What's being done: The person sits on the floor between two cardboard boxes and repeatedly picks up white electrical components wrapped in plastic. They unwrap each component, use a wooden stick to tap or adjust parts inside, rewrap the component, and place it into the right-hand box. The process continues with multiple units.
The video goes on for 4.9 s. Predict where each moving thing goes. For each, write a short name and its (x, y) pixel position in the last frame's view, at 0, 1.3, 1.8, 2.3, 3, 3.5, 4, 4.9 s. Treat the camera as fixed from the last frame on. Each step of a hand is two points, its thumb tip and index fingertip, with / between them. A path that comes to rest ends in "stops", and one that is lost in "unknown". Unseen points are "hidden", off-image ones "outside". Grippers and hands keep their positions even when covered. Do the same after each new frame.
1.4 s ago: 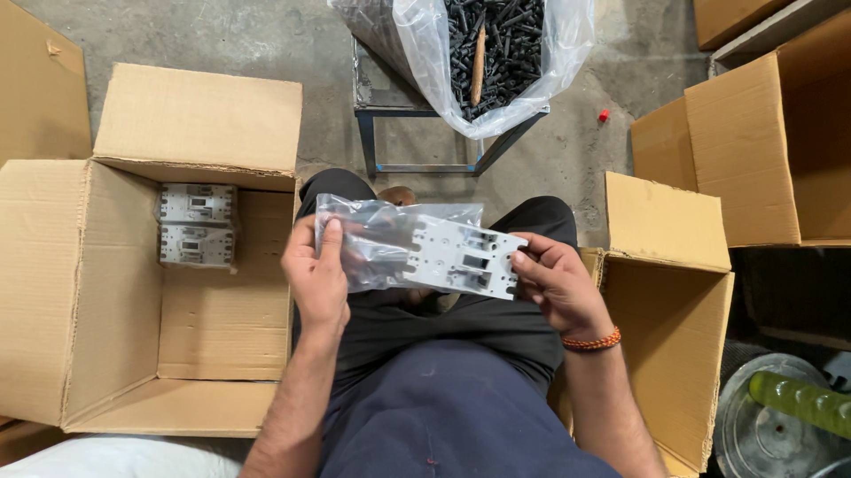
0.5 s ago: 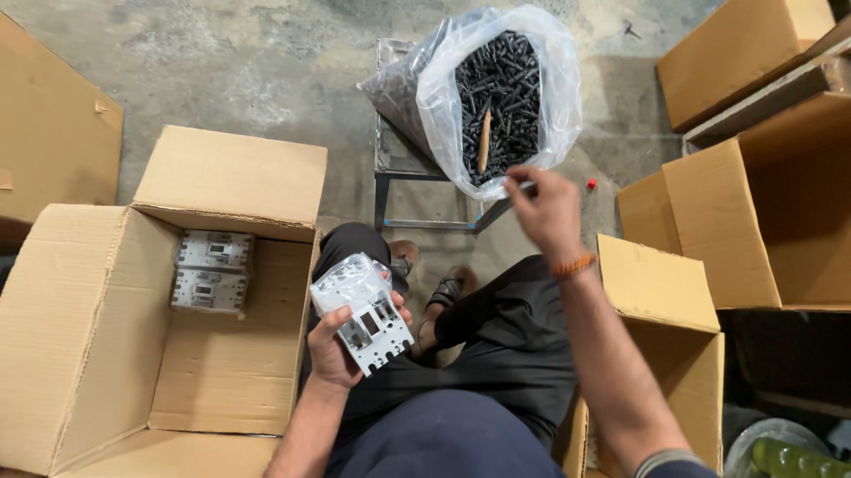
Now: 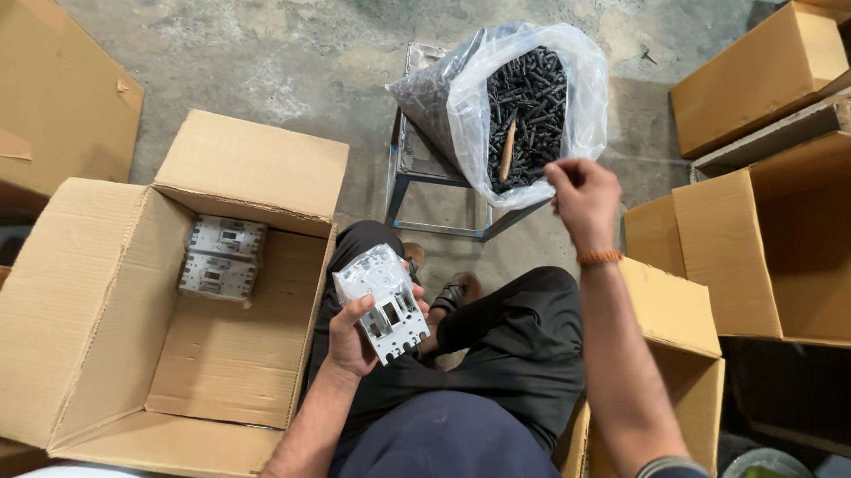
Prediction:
pointed wooden stick tool: (507, 150) (507, 150) (514, 147) (520, 241) (441, 316) (428, 330) (434, 321) (528, 158)
small black plastic pin: (548, 171) (410, 311) hidden hidden (404, 315) (406, 314) (404, 312) hidden
right hand: (548, 169)/(549, 170) (417, 319)/(420, 308) (505, 173)/(518, 172) (548, 222)/(545, 217) (467, 313)/(472, 301) (446, 330)/(430, 312) (441, 316)/(457, 306) (462, 328)/(447, 309)

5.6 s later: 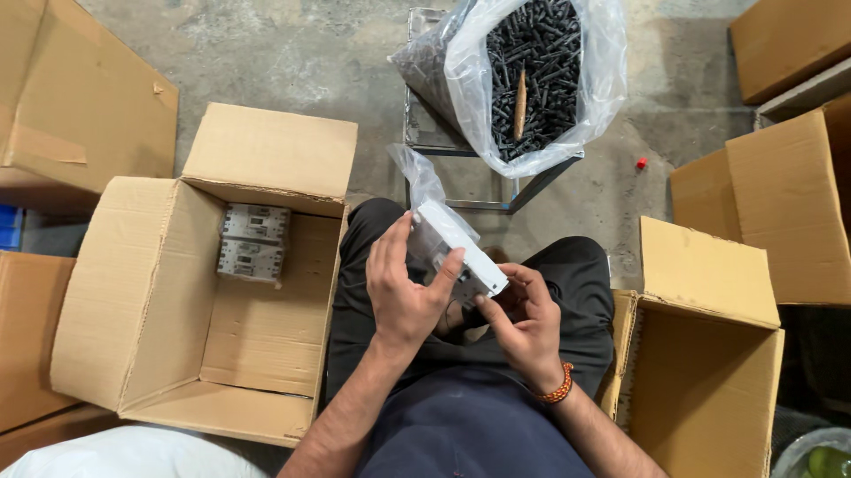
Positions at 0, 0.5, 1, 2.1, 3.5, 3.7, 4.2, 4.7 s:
white circuit breaker housing in clear plastic bag: (456, 251) (472, 254) (488, 255) (459, 324) (576, 407) (570, 404) hidden hidden
left hand: (457, 254)/(410, 218) (447, 247)/(444, 233) (495, 265)/(492, 254) (478, 329)/(457, 285) (364, 261)/(354, 262) (371, 259)/(359, 261) (379, 265)/(369, 270) (372, 247)/(367, 247)
right hand: (480, 299)/(496, 267) (494, 289)/(507, 264) (511, 289)/(511, 274) (483, 275)/(466, 270) (592, 386)/(586, 397) (577, 386)/(573, 396) (549, 358)/(539, 355) (578, 370)/(568, 375)

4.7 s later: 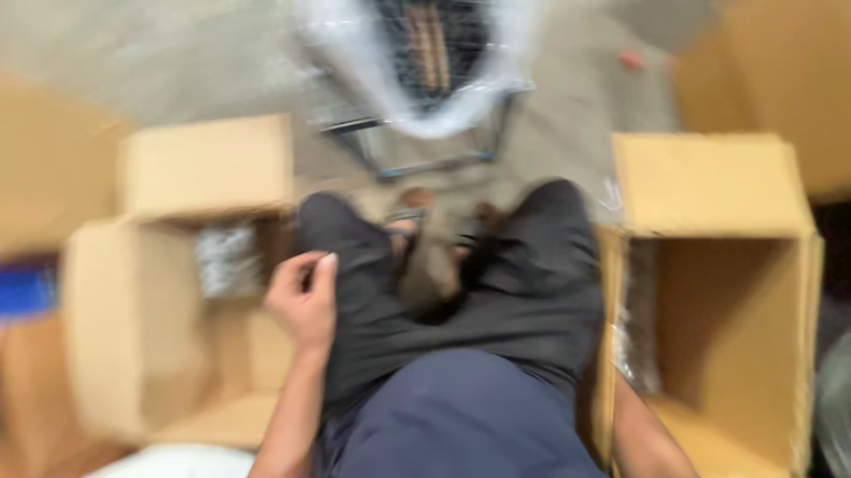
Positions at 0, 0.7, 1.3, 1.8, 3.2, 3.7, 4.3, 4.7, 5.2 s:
white circuit breaker housing in clear plastic bag: (229, 276) (227, 288) (289, 291) (379, 302) (357, 295) (373, 300) (379, 303) (389, 293) (396, 283)
left hand: (326, 260)/(321, 260) (225, 274)/(250, 279) (280, 337)/(284, 304) (352, 286)/(368, 274) (340, 285)/(349, 277) (333, 282)/(355, 279) (334, 276)/(371, 277) (323, 273)/(346, 273) (317, 281)/(323, 253)
right hand: (596, 325)/(587, 331) (660, 237)/(653, 239) (435, 250)/(412, 250) (432, 266)/(429, 251) (448, 294)/(420, 281) (446, 286)/(442, 276) (432, 320)/(421, 275) (443, 291)/(440, 271) (454, 271)/(440, 265)

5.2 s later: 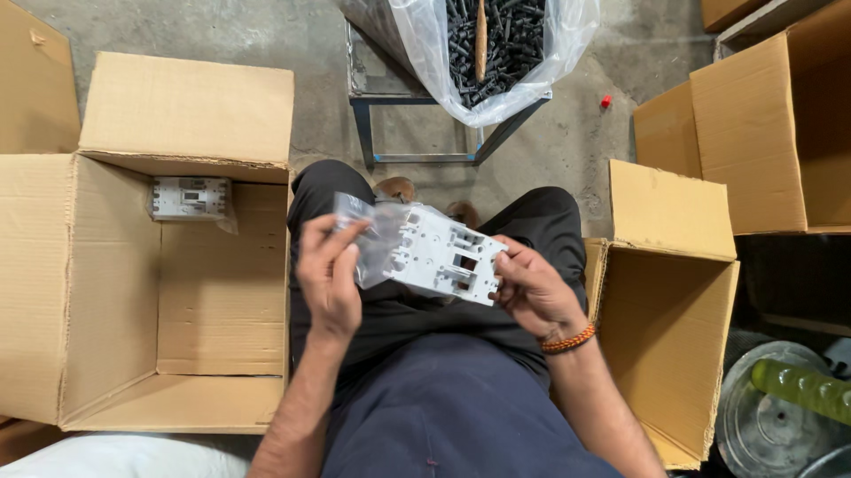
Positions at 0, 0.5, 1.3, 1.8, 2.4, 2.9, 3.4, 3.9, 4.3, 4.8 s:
white circuit breaker housing in clear plastic bag: (445, 258) (343, 244) (357, 242) (357, 237) (350, 239) (357, 237) (358, 240) (354, 236) (348, 240) (348, 241)
pointed wooden stick tool: (480, 42) (480, 42) (480, 42) (480, 42) (480, 42) (480, 42) (488, 35) (475, 190) (423, 238) (404, 261)
small black plastic pin: hidden hidden hidden (486, 134) (383, 245) (392, 249) (391, 250) (391, 244) (384, 248) (385, 250)
left hand: (351, 247)/(361, 218) (333, 248)/(363, 209) (345, 247)/(383, 213) (348, 240)/(383, 207) (350, 244)/(383, 212) (355, 245)/(386, 215) (354, 246)/(389, 216) (345, 240)/(386, 213) (337, 241)/(374, 211) (343, 244)/(379, 217)
right hand: (500, 253)/(479, 246) (449, 230)/(442, 217) (503, 101)/(512, 98) (502, 137)/(498, 129) (396, 252)/(395, 240) (421, 217)/(419, 211) (489, 62)/(501, 57) (499, 179)/(498, 174) (436, 235)/(443, 221) (419, 265)/(399, 238)

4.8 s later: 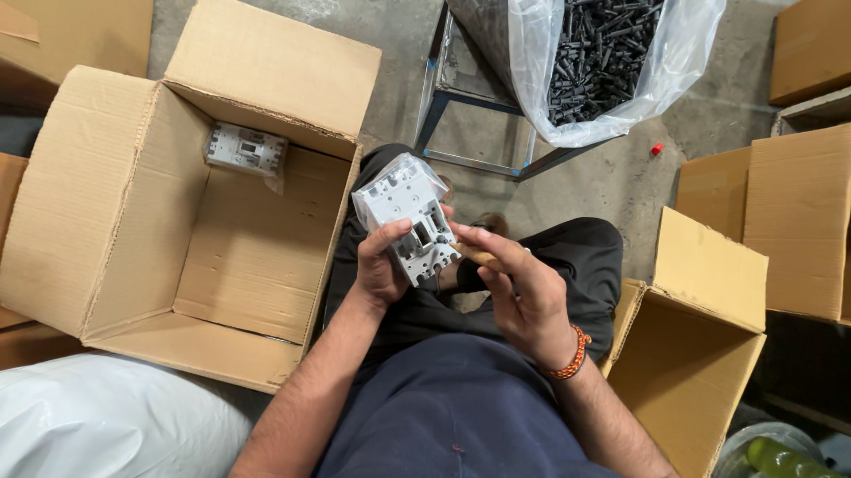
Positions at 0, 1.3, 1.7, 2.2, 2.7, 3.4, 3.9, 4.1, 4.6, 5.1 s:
white circuit breaker housing in clear plastic bag: (408, 222) (413, 220) (419, 214) (463, 216) (488, 225) (504, 231) (533, 231) (516, 220) (509, 251) (509, 257)
pointed wooden stick tool: (480, 255) (606, 72) (548, 74) stops
left hand: (405, 224)/(440, 206) (411, 225)/(439, 196) (410, 215)/(444, 183) (455, 241)/(465, 208) (466, 220)/(415, 172) (468, 204)/(466, 188) (520, 241)/(525, 228) (532, 251)/(534, 239) (509, 244)/(506, 246) (500, 251)/(500, 251)
right hand: (483, 262)/(478, 231) (608, 87)/(627, 81) (503, 218)/(507, 194) (502, 255)/(504, 214) (506, 277)/(521, 239) (504, 286)/(529, 259) (553, 260)/(564, 238) (523, 270)/(538, 247) (556, 265)/(590, 237) (568, 261)/(561, 225)

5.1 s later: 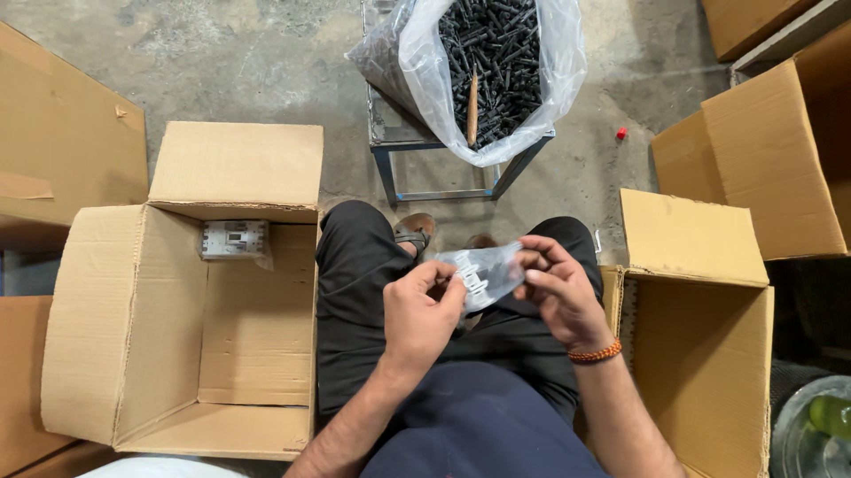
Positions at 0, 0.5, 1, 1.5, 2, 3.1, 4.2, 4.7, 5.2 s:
white circuit breaker housing in clear plastic bag: (472, 280) (471, 301) (448, 328) (440, 328) (497, 321) (568, 407) (564, 367) hidden hidden
left hand: (458, 278)/(459, 278) (479, 313)/(472, 288) (458, 327)/(438, 285) (451, 315)/(445, 290) (466, 329)/(467, 306) (367, 270)/(353, 273) (385, 271)/(376, 275) (387, 263)/(382, 264) (257, 271)/(255, 274)
right hand: (528, 270)/(519, 237) (482, 294)/(472, 269) (461, 285)/(454, 255) (454, 318)/(452, 290) (529, 300)/(513, 287) (577, 398)/(577, 403) (539, 342)/(555, 362) (587, 392)/(599, 402) (653, 276)/(662, 274)

